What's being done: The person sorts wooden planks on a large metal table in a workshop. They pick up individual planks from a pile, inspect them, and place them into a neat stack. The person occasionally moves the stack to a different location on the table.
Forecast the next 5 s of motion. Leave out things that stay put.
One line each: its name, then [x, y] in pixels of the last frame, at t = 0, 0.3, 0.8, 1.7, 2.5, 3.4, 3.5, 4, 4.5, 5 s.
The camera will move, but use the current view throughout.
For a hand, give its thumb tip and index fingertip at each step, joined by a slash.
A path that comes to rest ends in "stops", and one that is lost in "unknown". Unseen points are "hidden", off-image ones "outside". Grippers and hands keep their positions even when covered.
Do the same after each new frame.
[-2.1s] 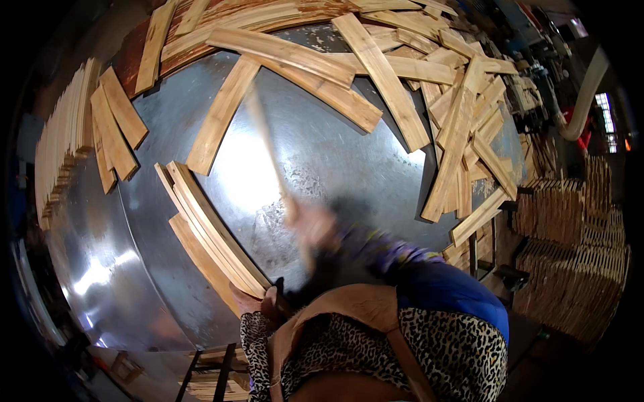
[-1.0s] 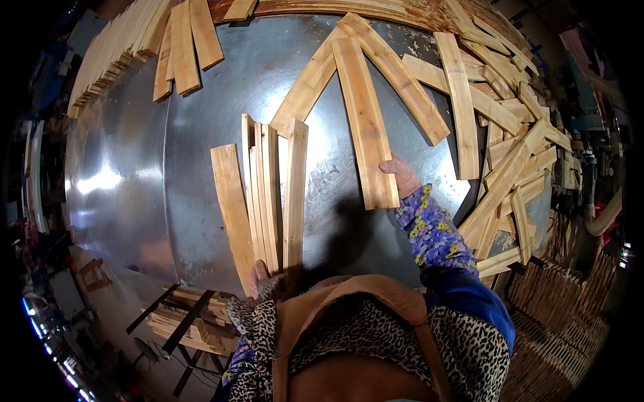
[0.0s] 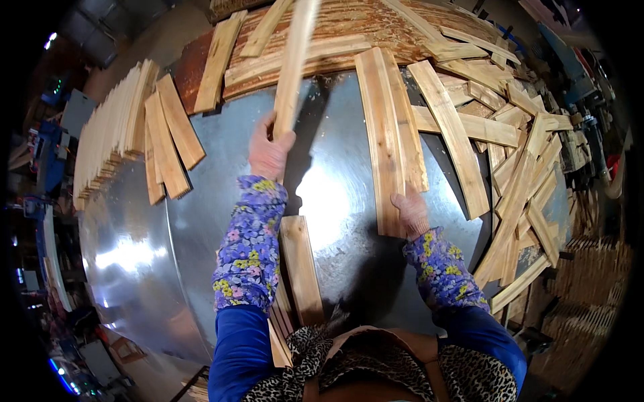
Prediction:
long knotted wooden plank: [380, 141] [374, 141] [365, 185] [344, 216] hidden hidden hidden hidden hidden hidden
light wooden plank: [293, 70] [319, 132] [339, 173] [327, 211] [292, 211] [345, 204] [346, 204] hidden hidden hidden
golden wooden plank: [406, 121] [406, 121] [406, 121] [401, 120] [323, 231] [340, 249] stops
pale wide wooden plank: [451, 136] [451, 136] [451, 136] [451, 136] [451, 136] [373, 201] [374, 200] [289, 170] [393, 193] [372, 195]
pale wooden plank: [473, 127] [473, 127] [473, 127] [473, 127] [473, 127] [473, 127] [473, 127] [455, 126] [432, 212] [420, 220]
long wooden plank: [511, 211] [511, 211] [511, 211] [511, 211] [511, 211] [511, 211] [511, 211] [511, 211] [511, 211] [519, 240]
left hand: [293, 130]/[283, 116] [321, 151]/[328, 155] [339, 203]/[339, 211] [348, 270]/[354, 266] [315, 289]/[331, 280] [366, 262]/[359, 250] [362, 263]/[347, 253] [316, 258]/[311, 243] [386, 276]/[367, 241] [361, 259]/[350, 243]
right hand: [394, 195]/[394, 180] [376, 203]/[376, 185] [351, 235]/[350, 211] [387, 191]/[406, 160] [365, 270]/[362, 249] [391, 264]/[387, 244] [380, 275]/[375, 258] [441, 124]/[442, 132] [396, 263]/[404, 231] [498, 263]/[494, 251]

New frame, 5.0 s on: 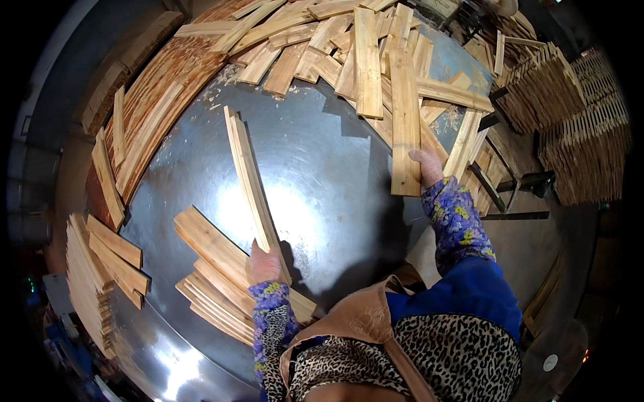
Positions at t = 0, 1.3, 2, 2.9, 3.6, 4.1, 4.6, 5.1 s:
stack of wooden planks: [218, 305] [218, 305] [218, 305] [218, 305] [218, 305] [259, 315] [265, 302] [247, 285]
long wooden plank: [404, 121] [242, 237] [282, 238] [245, 256] hidden hidden hidden hidden
pale wooden plank: [367, 62] [367, 62] [367, 62] [312, 77] [234, 186] [249, 168] [274, 222] [264, 191]
knotted wooden plank: hidden hidden hidden [232, 356] [250, 365] stops
left hand: [276, 243]/[265, 236] [118, 282]/[121, 284] [252, 274]/[237, 248] [250, 362]/[235, 372] [289, 296]/[263, 299] [300, 301]/[272, 299] [253, 330]/[252, 330] [253, 314]/[232, 302]
right hand: [410, 154]/[401, 146] [307, 286]/[291, 269] [332, 263]/[317, 250] [351, 129]/[348, 100] [250, 274]/[253, 246] [262, 265]/[263, 236] [262, 295]/[262, 268] [242, 281]/[239, 261]

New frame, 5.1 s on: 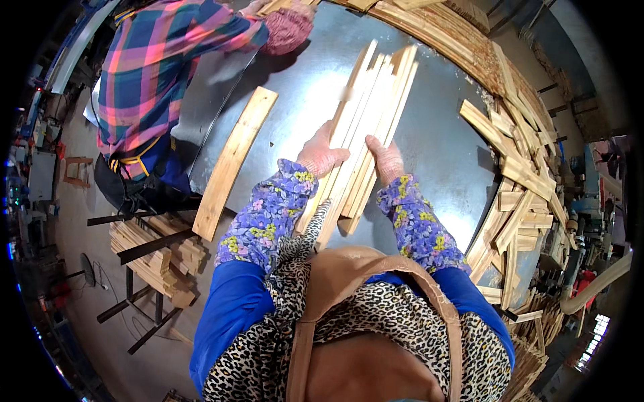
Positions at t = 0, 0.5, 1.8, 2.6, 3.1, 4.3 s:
stack of wooden planks: [360, 141] [361, 119] [340, 150] stops
knotted wooden plank: [232, 161] [232, 161] [232, 161] [232, 161] [232, 161] [251, 129]
light wooden plank: hidden [487, 126] [487, 126] [458, 101] [428, 38] [428, 38]
golden wooden planks: hidden [498, 159] [498, 159] [463, 171] [420, 151] [286, 147]
left hand: [352, 151]/[339, 128] [334, 109]/[317, 73] [426, 144]/[420, 123] [432, 129]/[419, 107] [346, 105]/[323, 83] [229, 173]/[217, 161]
right hand: [367, 135]/[372, 130] [394, 117]/[380, 92] [477, 181]/[473, 187] [449, 196]/[450, 188] [412, 154]/[416, 145] [437, 114]/[445, 95]

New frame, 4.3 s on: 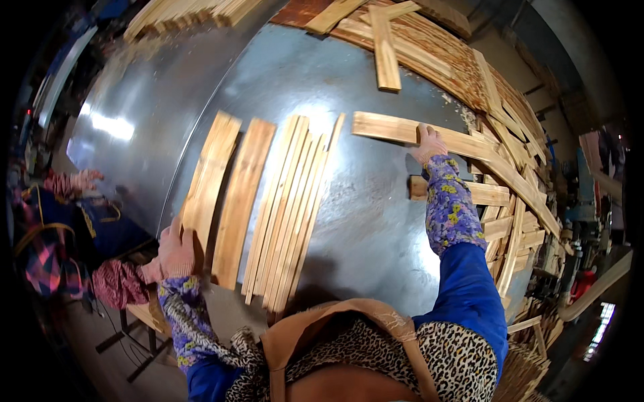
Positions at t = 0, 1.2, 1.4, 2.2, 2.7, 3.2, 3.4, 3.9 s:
knotted wooden plank: [204, 186] [245, 171] [245, 171] hidden hidden hidden hidden hidden
knotted wooden plank: [421, 134] [328, 202] stops
light wooden plank: hidden [380, 187] [390, 198] [367, 183] [362, 191] [365, 193] [385, 208] [378, 220]
light wooden plank: hidden [442, 175] [430, 212] [372, 185] [367, 190] [368, 193] [389, 209] [383, 221]
golden wooden plank: hidden [433, 200] [433, 200] [375, 186] [370, 189] [370, 193] [391, 208] [386, 221]
pair of wooden planks: hidden hidden [488, 177] [488, 177] [443, 151] [441, 180] [425, 208] [405, 226]
left hand: [188, 231]/[178, 218] [376, 202]/[373, 197] [391, 226]/[377, 211] [389, 243]/[364, 221] [379, 244]/[350, 223] [377, 235]/[360, 214] [390, 246]/[370, 224] [398, 256]/[364, 232]
right hand: [410, 145]/[418, 122] [461, 194]/[463, 172] [428, 197]/[429, 190] [380, 202]/[381, 191] [466, 180]/[472, 149] [440, 190]/[431, 187] [414, 207]/[411, 207] [394, 223]/[385, 235]

